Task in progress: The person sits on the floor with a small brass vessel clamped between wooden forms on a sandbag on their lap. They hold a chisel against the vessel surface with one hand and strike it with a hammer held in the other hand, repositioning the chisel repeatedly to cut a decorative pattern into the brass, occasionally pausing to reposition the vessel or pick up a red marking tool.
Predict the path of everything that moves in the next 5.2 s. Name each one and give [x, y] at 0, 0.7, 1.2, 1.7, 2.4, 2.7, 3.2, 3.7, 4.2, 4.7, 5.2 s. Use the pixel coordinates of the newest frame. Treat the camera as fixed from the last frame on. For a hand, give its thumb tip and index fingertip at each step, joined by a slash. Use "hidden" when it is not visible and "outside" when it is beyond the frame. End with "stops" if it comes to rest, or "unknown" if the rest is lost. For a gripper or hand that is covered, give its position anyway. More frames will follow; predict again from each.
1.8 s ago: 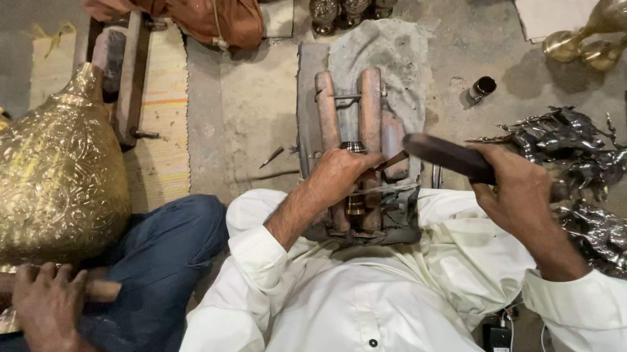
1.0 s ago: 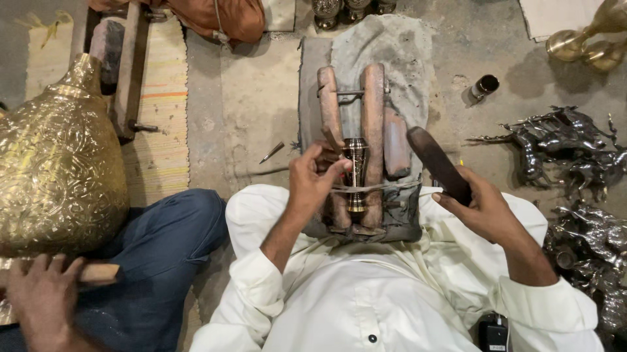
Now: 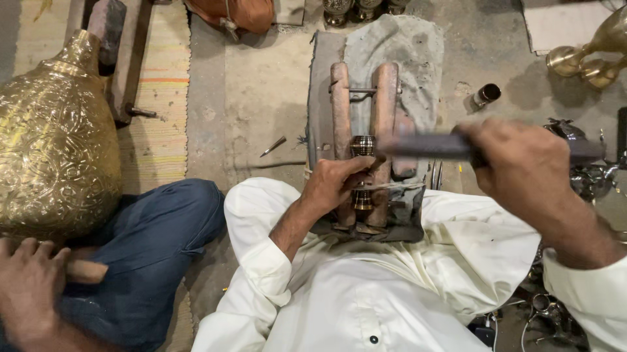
dark wooden striking stick: [487, 149] [478, 149] [488, 149] [499, 150] [437, 127] [454, 108] [476, 120] [495, 135] [464, 127] [475, 128] [465, 136]
small metal chisel: [368, 167] [370, 169] [364, 165] [369, 169] [343, 159] [341, 160] [349, 168] [361, 161] [349, 162] [348, 167] [343, 168]
left hand: [363, 178]/[370, 159] [365, 177]/[372, 161] [362, 174]/[363, 156] [366, 178]/[372, 161] [354, 168]/[350, 155] [352, 169]/[344, 162] [365, 170]/[355, 161] [362, 170]/[366, 149] [355, 170]/[349, 160] [359, 171]/[346, 168] [357, 169]/[344, 165]
right hand: [474, 154]/[469, 122] [478, 154]/[470, 127] [479, 162]/[468, 131] [492, 159]/[489, 135] [435, 134]/[430, 107] [432, 122]/[408, 103] [449, 122]/[433, 105] [474, 143]/[464, 119] [456, 132]/[455, 108] [444, 127]/[442, 114] [440, 132]/[443, 118]

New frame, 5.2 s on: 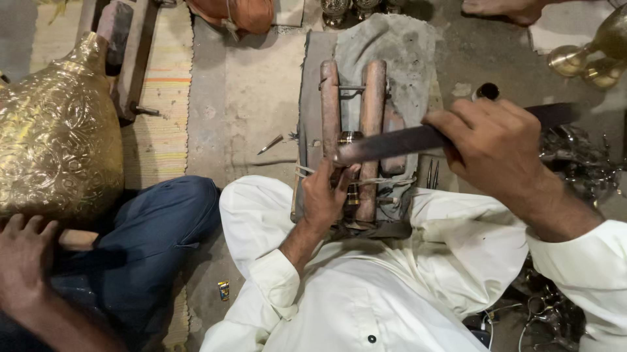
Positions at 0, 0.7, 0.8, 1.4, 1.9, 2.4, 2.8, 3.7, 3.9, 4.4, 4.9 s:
dark wooden striking stick: [456, 133] [479, 146] [469, 149] [475, 150] [460, 168] [461, 169] [476, 180] [373, 138] [361, 138] [407, 169] [408, 180]
small metal chisel: [339, 166] [361, 168] [367, 169] [381, 160] [388, 154] [393, 157] [397, 168] [313, 174] [315, 181] [322, 206] [330, 205]
left hand: [353, 168]/[340, 163] [359, 174]/[361, 160] [363, 175]/[367, 162] [361, 172]/[376, 155] [370, 161]/[378, 153] [374, 168]/[385, 154] [380, 172]/[390, 164] [317, 180]/[317, 171] [326, 187]/[318, 180] [343, 224]/[322, 192] [344, 217]/[322, 204]
right hand: [430, 130]/[433, 116] [475, 145]/[464, 125] [477, 154]/[464, 131] [479, 166]/[472, 135] [458, 181]/[468, 160] [449, 193]/[463, 175] [447, 203]/[458, 196] [362, 160]/[374, 142] [350, 156]/[366, 136] [386, 191]/[394, 182] [383, 202]/[409, 192]

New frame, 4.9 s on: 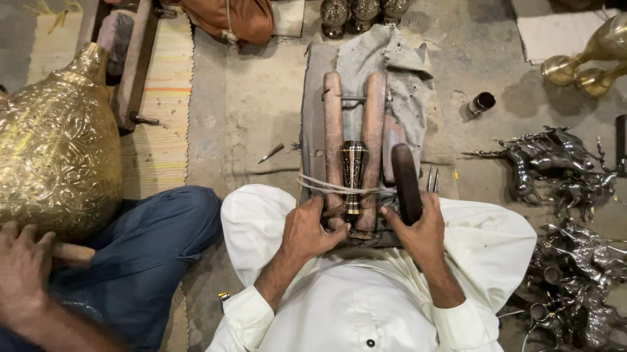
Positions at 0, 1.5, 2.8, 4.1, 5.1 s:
dark wooden striking stick: [408, 188] [444, 201] [443, 240] [365, 136] [443, 196]
small metal chisel: [331, 213] [318, 193] [320, 194] [330, 205] [378, 162]
grey cord loop: [351, 191] [363, 198] [361, 191] [360, 202] [362, 199]
left hand: [345, 225]/[323, 212] [335, 203]/[319, 179] [329, 192]/[325, 185] [340, 213]/[336, 196] [372, 177]/[378, 155]
right hand: [383, 210]/[409, 199] [422, 184]/[419, 187] [415, 227]/[435, 221] [351, 164]/[371, 147] [434, 211]/[426, 191]

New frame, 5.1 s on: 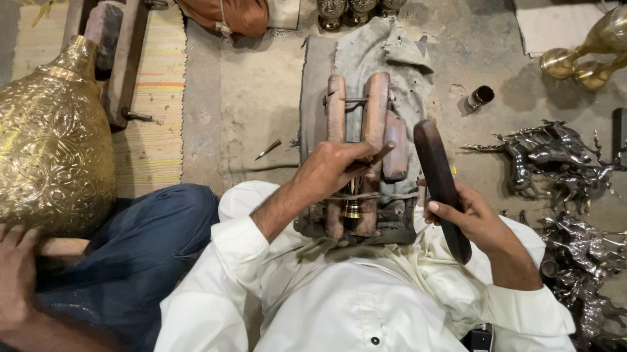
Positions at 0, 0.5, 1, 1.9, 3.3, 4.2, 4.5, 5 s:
dark wooden striking stick: [442, 191] [469, 177] [471, 164] [485, 136] [491, 152] [475, 181] [467, 176] [465, 148]
small metal chisel: [377, 157] [386, 165] [374, 158] [334, 154] [372, 157] [394, 163] [389, 159] [372, 155]
left hand: [371, 173]/[377, 151] [369, 173]/[384, 159] [363, 170]/[371, 151] [350, 163]/[342, 153] [360, 168]/[365, 154] [369, 166]/[390, 157] [366, 165]/[382, 154] [359, 167]/[368, 150]
right hand: [433, 206]/[425, 186] [469, 191]/[473, 163] [471, 178]/[465, 145] [458, 144]/[449, 126] [483, 158]/[476, 137] [466, 193]/[477, 170] [468, 189]/[473, 160] [473, 161]/[475, 133]

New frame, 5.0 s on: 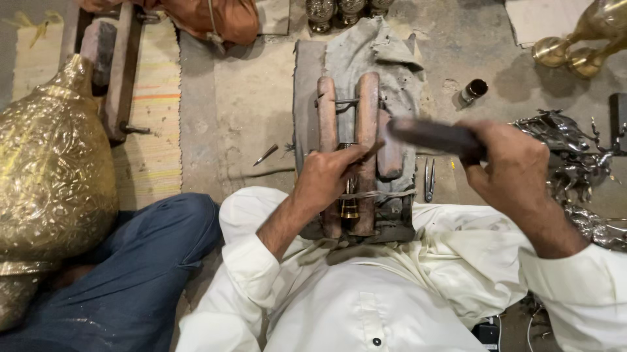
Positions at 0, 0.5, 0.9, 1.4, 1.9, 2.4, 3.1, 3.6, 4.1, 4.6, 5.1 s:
dark wooden striking stick: [460, 142] [474, 119] [477, 115] [485, 116] [469, 133] [458, 154] [472, 140] [467, 118] [442, 108] [479, 118] [476, 131]
small metal chisel: [368, 154] [356, 154] [342, 155] [357, 159] [351, 151] [383, 149] [379, 146] [355, 149] [342, 156] [351, 160] [350, 141]
left hand: [357, 167]/[364, 149] [356, 167]/[352, 148] [353, 165]/[344, 155] [363, 167]/[356, 151] [355, 161]/[352, 145] [366, 164]/[375, 147] [359, 162]/[372, 143] [360, 163]/[352, 146] [355, 163]/[344, 152] [361, 165]/[351, 154] [358, 153]/[353, 134]
right hand: [469, 155]/[470, 127] [448, 124]/[444, 109] [453, 117]/[448, 100] [464, 124]/[452, 100] [475, 148]/[468, 118] [443, 170]/[457, 149] [465, 162]/[471, 134] [458, 126]/[443, 98] [450, 110]/[443, 82] [450, 117]/[443, 100] [471, 146]/[459, 110]

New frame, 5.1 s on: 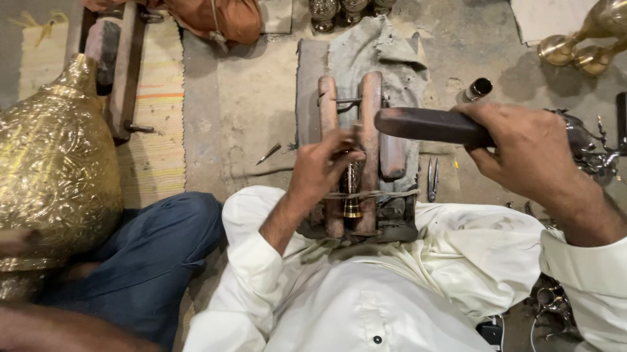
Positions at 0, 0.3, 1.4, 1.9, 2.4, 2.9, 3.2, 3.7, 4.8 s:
dark wooden striking stick: [480, 130] [480, 128] [468, 104] [478, 112] [494, 115] [489, 124] [466, 149] [435, 227] [435, 224]
small metal chisel: [353, 140] [369, 143] [334, 153] [345, 147] [360, 147] [352, 142] [331, 136] [358, 135] [296, 149]
left hand: [361, 152]/[356, 134] [363, 159]/[365, 137] [354, 159]/[343, 150] [356, 158]/[349, 142] [362, 158]/[358, 137] [354, 156]/[350, 136] [338, 148]/[339, 134] [371, 159]/[355, 136] [313, 155]/[313, 150]
right hand: [475, 146]/[463, 109] [472, 141]/[467, 107] [437, 107]/[419, 91] [455, 117]/[439, 92] [476, 121]/[465, 95] [470, 132]/[459, 106] [455, 162]/[459, 146] [423, 206]/[422, 215] [422, 206]/[420, 208]

